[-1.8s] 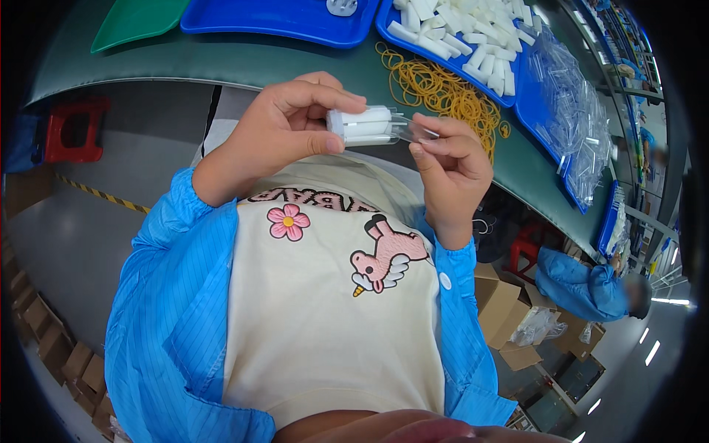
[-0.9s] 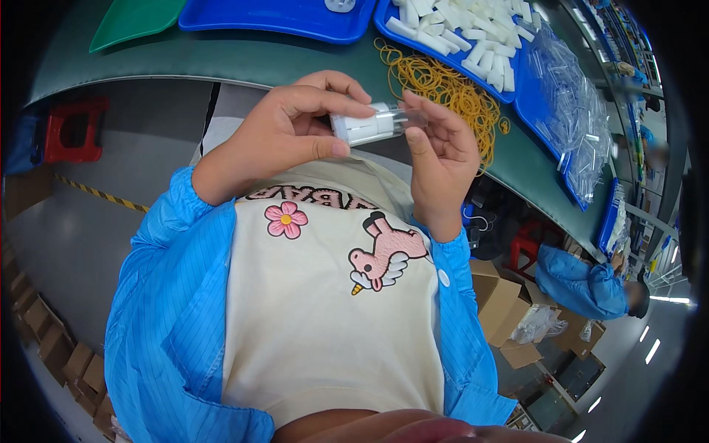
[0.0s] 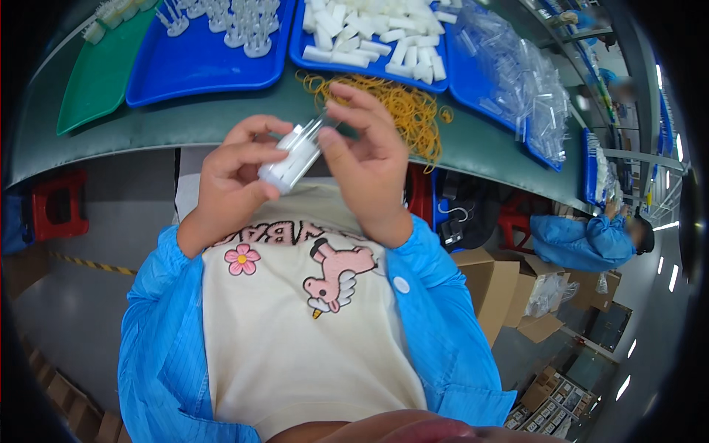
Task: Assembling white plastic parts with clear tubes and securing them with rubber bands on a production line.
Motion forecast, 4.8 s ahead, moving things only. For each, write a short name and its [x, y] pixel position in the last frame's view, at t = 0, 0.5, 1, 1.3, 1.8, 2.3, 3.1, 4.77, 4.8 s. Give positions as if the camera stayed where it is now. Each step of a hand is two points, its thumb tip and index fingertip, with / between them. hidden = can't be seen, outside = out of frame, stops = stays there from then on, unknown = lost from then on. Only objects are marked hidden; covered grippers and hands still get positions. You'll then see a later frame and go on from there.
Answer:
white plastic assembly with clear tubes: [292, 157] [273, 155] [243, 118] [250, 141] [271, 146] [333, 189] [328, 196] [358, 192] [355, 189]
yellow rubber band: [445, 115] [445, 115] [446, 115] [438, 114] hidden hidden hidden [356, 189] [354, 184]
left hand: [276, 201]/[283, 153] [259, 199]/[266, 152] [241, 131]/[247, 81] [246, 143]/[266, 94] [271, 148]/[281, 98] [338, 206]/[341, 161] [281, 195]/[291, 184] [335, 192]/[382, 167] [330, 188]/[382, 158]
right hand: [322, 139]/[329, 109] [285, 160]/[293, 130] [452, 121]/[458, 115] [440, 121]/[446, 120] [465, 103]/[468, 104] [361, 174]/[362, 163] [387, 195]/[368, 194] [366, 210]/[367, 168] [360, 212]/[365, 167]

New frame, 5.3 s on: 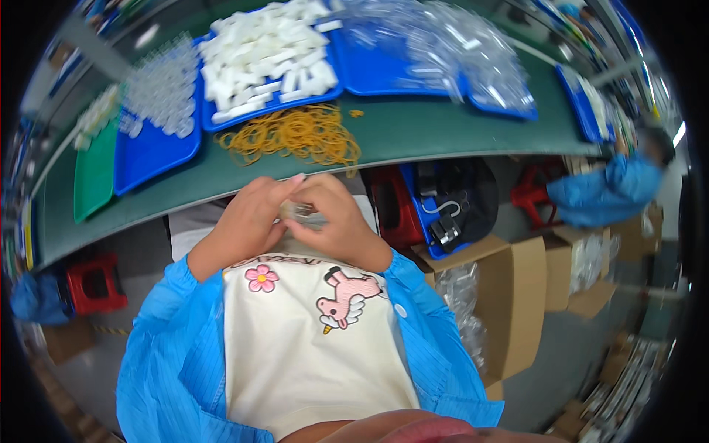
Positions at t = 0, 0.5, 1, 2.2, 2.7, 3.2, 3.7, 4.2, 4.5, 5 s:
white plastic assembly with clear tubes: [297, 212] [155, 145] [144, 133] [145, 139] [149, 137] [149, 141] [137, 150] [127, 144] [120, 147] [99, 143]
yellow rubber band: [212, 181] [158, 154] [140, 130] [141, 134] [146, 131] [146, 135] [134, 143] hidden hidden hidden
left hand: [282, 222]/[302, 178] [170, 148]/[149, 131] [147, 134]/[128, 125] [147, 142]/[132, 132] [151, 140]/[136, 129] [152, 141]/[130, 136] [138, 150]/[123, 150] [126, 146]/[117, 137] [123, 152]/[112, 135] [106, 151]/[92, 138]
right hand: [294, 227]/[296, 204] [356, 227]/[350, 211] [501, 233]/[501, 233] [454, 204]/[457, 193] [403, 224]/[396, 208] [429, 220]/[428, 215] [439, 215]/[439, 211] [432, 213]/[431, 207] [428, 216]/[427, 213] [411, 220]/[410, 216]

